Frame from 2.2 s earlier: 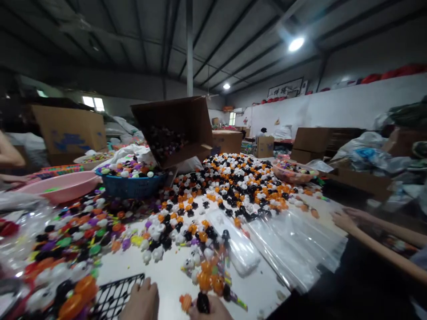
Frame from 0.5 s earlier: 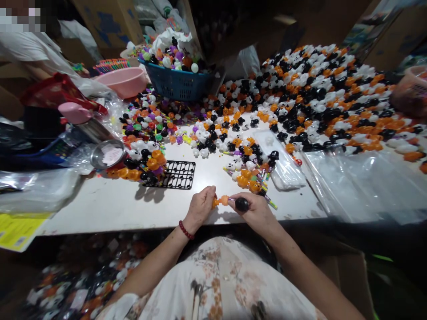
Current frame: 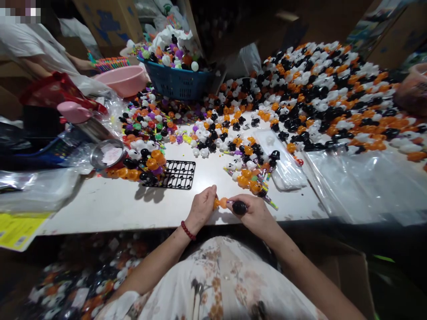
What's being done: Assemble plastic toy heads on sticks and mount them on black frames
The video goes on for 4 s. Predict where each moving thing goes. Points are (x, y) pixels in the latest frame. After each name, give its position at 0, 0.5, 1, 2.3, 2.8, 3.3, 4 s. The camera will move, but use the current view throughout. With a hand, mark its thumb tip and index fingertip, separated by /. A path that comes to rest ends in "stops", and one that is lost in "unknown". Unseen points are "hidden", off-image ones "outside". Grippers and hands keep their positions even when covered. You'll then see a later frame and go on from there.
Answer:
orange toy head: (216, 204) (215, 200) (219, 193) hidden hidden hidden hidden
toy stick with orange ornament: (223, 204) (219, 200) (227, 193) hidden hidden hidden hidden
black toy head: (239, 207) (236, 197) (243, 194) (223, 181) (227, 186) hidden hidden
left hand: (215, 186)/(217, 201) (217, 181)/(218, 199) (219, 177)/(218, 191) (213, 164)/(213, 170) (219, 172)/(220, 182) (219, 160)/(219, 166) (187, 156)/(189, 163)
right hand: (230, 206)/(226, 205) (222, 199)/(224, 205) (229, 195)/(230, 195) (227, 186)/(222, 185) (229, 189)/(226, 192) (246, 169)/(242, 168) (202, 160)/(195, 152)

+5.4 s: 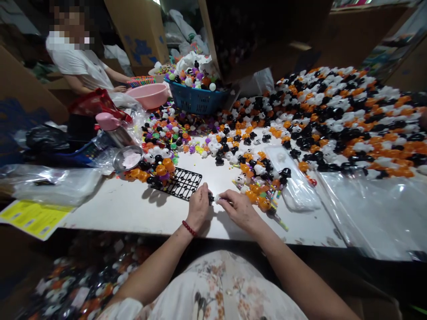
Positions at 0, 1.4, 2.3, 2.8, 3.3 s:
black-headed toy on white and yellow stick: (215, 199) (226, 183) stops
toy stick with purple ornament: hidden hidden (215, 174) (216, 181) (244, 163)
right hand: (219, 200)/(217, 201) (235, 163)/(232, 163) (219, 175)/(221, 175) (214, 177)/(216, 180) (242, 159)/(242, 159)

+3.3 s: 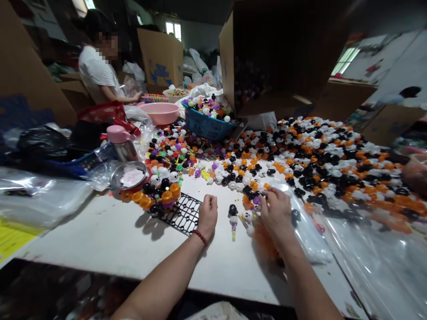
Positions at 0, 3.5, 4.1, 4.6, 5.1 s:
white toy head: hidden hidden (233, 187) (206, 194) (207, 199)
left hand: (216, 199)/(217, 205) (215, 199)/(217, 210) (223, 203)/(221, 211) (205, 190)/(204, 188) (201, 189)/(207, 195)
right hand: (257, 196)/(255, 196) (220, 211)/(222, 215) (236, 191)/(236, 186) (210, 193)/(202, 188) (209, 179)/(205, 176)

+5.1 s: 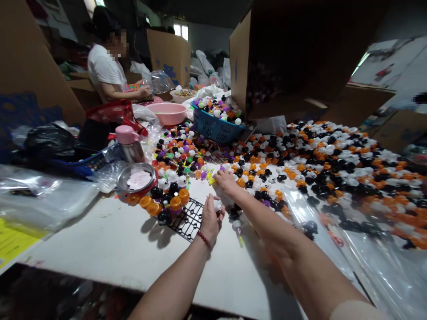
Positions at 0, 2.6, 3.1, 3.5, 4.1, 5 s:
black toy head: hidden (203, 196) (212, 200) (221, 203) (224, 208) hidden
toy stick with yellow ornament: hidden hidden (224, 187) (230, 199) (229, 209) hidden
left hand: (212, 194)/(218, 200) (205, 194)/(205, 192) (206, 193)/(211, 200) (218, 195)/(217, 204) (222, 198)/(222, 208) (222, 198)/(221, 204)
right hand: (218, 183)/(213, 179) (207, 187)/(199, 184) (223, 190)/(220, 191) (235, 203)/(230, 202) (231, 209)/(230, 214) (231, 186)/(229, 185)

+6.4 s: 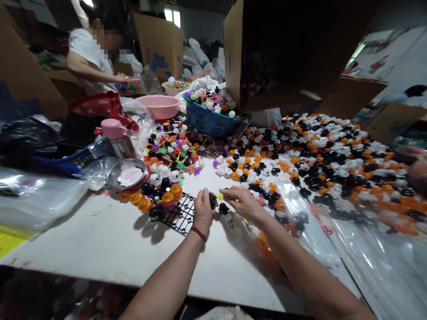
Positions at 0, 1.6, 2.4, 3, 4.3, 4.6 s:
black toy head: (213, 200) (218, 210) (217, 209) hidden hidden hidden
toy stick with yellow ornament: (220, 196) (220, 210) (219, 210) hidden hidden hidden
left hand: (207, 187)/(212, 196) (215, 194)/(218, 206) (214, 195)/(218, 205) (210, 194)/(212, 198) unknown
right hand: (225, 198)/(217, 193) (222, 208)/(221, 211) (221, 209)/(223, 214) (202, 174)/(195, 169) unknown

